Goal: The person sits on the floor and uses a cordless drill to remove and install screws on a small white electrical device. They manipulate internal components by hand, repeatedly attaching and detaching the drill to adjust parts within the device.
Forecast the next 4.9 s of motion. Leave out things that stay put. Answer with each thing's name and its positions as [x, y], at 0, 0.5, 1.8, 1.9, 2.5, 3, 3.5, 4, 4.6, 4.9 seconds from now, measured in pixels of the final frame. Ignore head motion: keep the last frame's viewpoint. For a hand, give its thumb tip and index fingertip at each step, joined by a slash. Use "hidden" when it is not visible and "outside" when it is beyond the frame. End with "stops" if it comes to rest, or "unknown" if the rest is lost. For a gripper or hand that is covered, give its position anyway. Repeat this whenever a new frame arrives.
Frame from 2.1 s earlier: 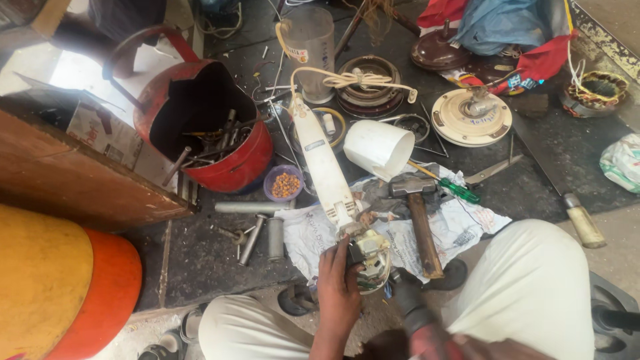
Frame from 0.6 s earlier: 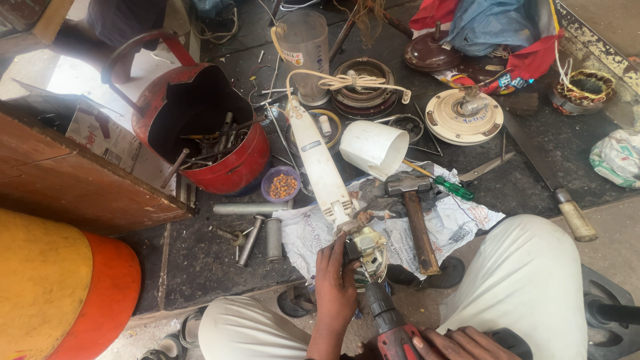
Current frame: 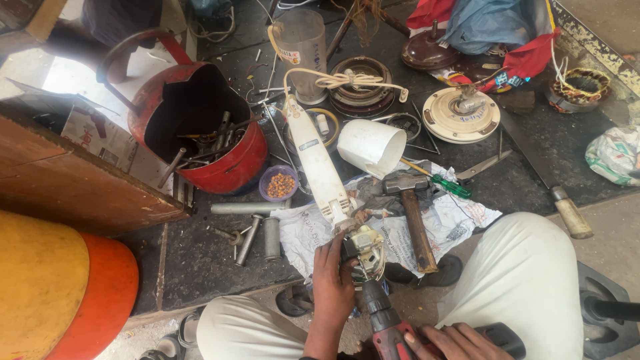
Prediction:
red and black cordless drill: [394, 340] [393, 338] [394, 340] [392, 338] [390, 338] [391, 339] [404, 332] [423, 312] [440, 297] [441, 298]
left hand: [351, 262]/[342, 232] [351, 261]/[343, 232] [354, 263]/[344, 232] [353, 263]/[345, 233] [352, 264]/[345, 236] [354, 265]/[342, 233] [364, 258]/[346, 238] [369, 254]/[347, 239] [375, 252]/[357, 233] [373, 252]/[357, 233]
right hand: [429, 352]/[414, 329] [424, 352]/[410, 327] [419, 348]/[408, 320] [422, 347]/[408, 318] [422, 347]/[409, 319] [429, 345]/[412, 324] [430, 341]/[429, 319] [451, 327]/[451, 296] [465, 324]/[464, 273] [467, 331]/[466, 277]

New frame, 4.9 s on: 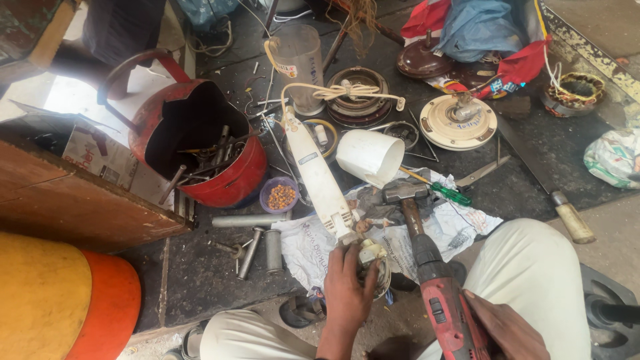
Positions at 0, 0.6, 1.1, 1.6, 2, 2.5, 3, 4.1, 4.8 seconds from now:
red and black cordless drill: [446, 308] [433, 333] [403, 352] [402, 352] [400, 352] [429, 339] [469, 207] [465, 193] [465, 193]
left hand: [376, 264]/[359, 245] [362, 285]/[351, 254] [362, 284]/[348, 252] [360, 283]/[350, 251] [358, 282]/[349, 249] [361, 283]/[348, 253] [369, 284]/[346, 258] [365, 282]/[335, 259] [358, 282]/[343, 258]
right hand: [474, 341]/[470, 286] [467, 350]/[457, 314] outside/[428, 339] outside/[428, 341] [428, 355]/[419, 340] [468, 349]/[450, 324] [486, 224]/[468, 190] [382, 287]/[380, 257] [378, 288]/[379, 255]

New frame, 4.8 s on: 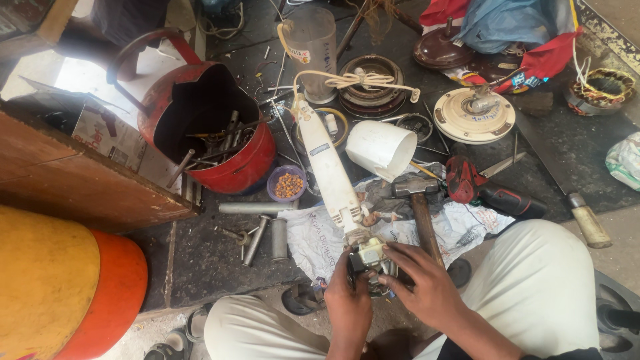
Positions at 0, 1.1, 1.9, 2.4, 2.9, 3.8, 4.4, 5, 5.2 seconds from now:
small black capacitor: [355, 263] hidden hidden hidden [350, 269] [328, 274] stops
left hand: [364, 273]/[349, 250] [364, 277]/[352, 248] [361, 283]/[348, 254] [359, 278]/[349, 253] [355, 280]/[342, 257] [343, 287]/[326, 260] [337, 291]/[322, 262] [341, 288]/[323, 260] [342, 289]/[324, 261]
right hand: [383, 281]/[387, 248] [376, 273]/[366, 246] [375, 275]/[365, 246] [373, 276]/[370, 249] [371, 275]/[373, 256] [365, 280]/[369, 250] [369, 283]/[367, 262] [369, 282]/[372, 258] [369, 279]/[373, 254]

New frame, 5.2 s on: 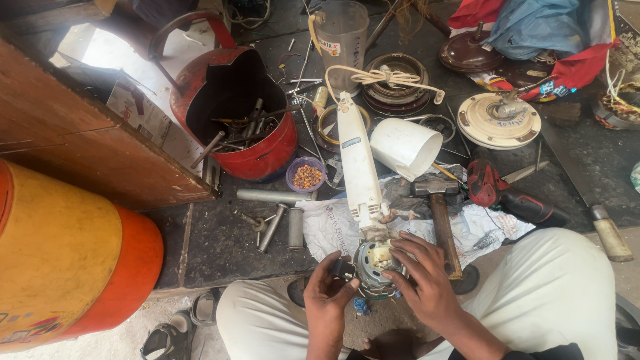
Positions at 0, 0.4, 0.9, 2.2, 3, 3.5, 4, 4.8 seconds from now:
small black capacitor: [342, 269] [343, 270] [344, 270] [346, 272] [350, 272] [355, 271] stops
left hand: [358, 283]/[340, 255] [359, 283]/[342, 256] [359, 283]/[342, 256] [366, 286]/[350, 257] [371, 285]/[356, 257] [373, 286]/[359, 255] stops
right hand: [387, 276]/[392, 250] [385, 280]/[386, 256] [383, 275]/[383, 248] [383, 275]/[385, 259] [382, 280]/[387, 250] [385, 279]/[390, 260] [382, 280]/[388, 265] [387, 276]/[390, 256]

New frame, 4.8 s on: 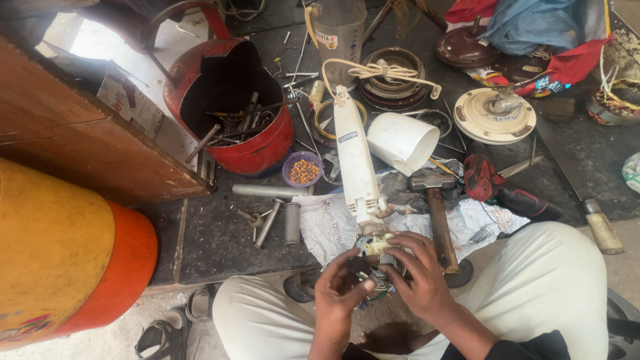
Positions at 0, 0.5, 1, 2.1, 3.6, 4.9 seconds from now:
small black capacitor: [355, 266] [342, 267] [354, 263] [354, 260] [343, 275] [359, 306]
left hand: [371, 284]/[358, 251] [359, 274]/[349, 253] [375, 266]/[366, 251] [373, 262]/[366, 244] [356, 293]/[347, 246] [365, 317]/[357, 298]
right hand: [384, 269]/[387, 249] [382, 267]/[381, 247] [384, 264]/[399, 247] [387, 265]/[392, 245] [357, 294]/[361, 272] [376, 307]/[372, 302]

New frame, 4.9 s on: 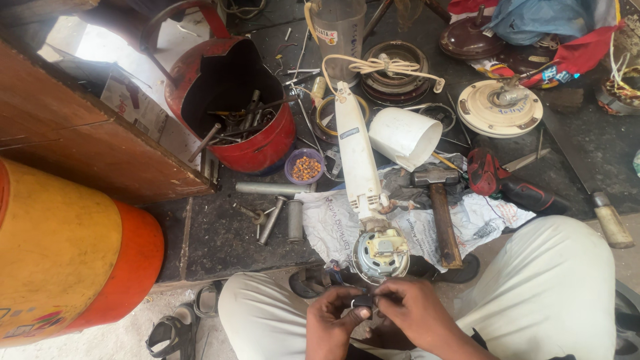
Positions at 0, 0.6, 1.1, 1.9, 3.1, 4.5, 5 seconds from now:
red and black cordless drill: [502, 183] [502, 183] [502, 183] [502, 183] [502, 183] [501, 174] [473, 323]
small black capacitor: [363, 301] [372, 309] [369, 304] [371, 318] [362, 302] [336, 282] [339, 289]
left hand: [369, 313]/[361, 293] [375, 321]/[369, 299] [372, 316]/[365, 297] [377, 329]/[370, 310] [369, 307]/[364, 294] [338, 284]/[341, 275] [334, 276]/[338, 276]
right hand: [380, 303]/[376, 298] [387, 301]/[384, 311] [385, 297]/[382, 309] [388, 307]/[384, 306] [382, 313]/[375, 299] [486, 195]/[494, 152] [478, 319]/[459, 273]

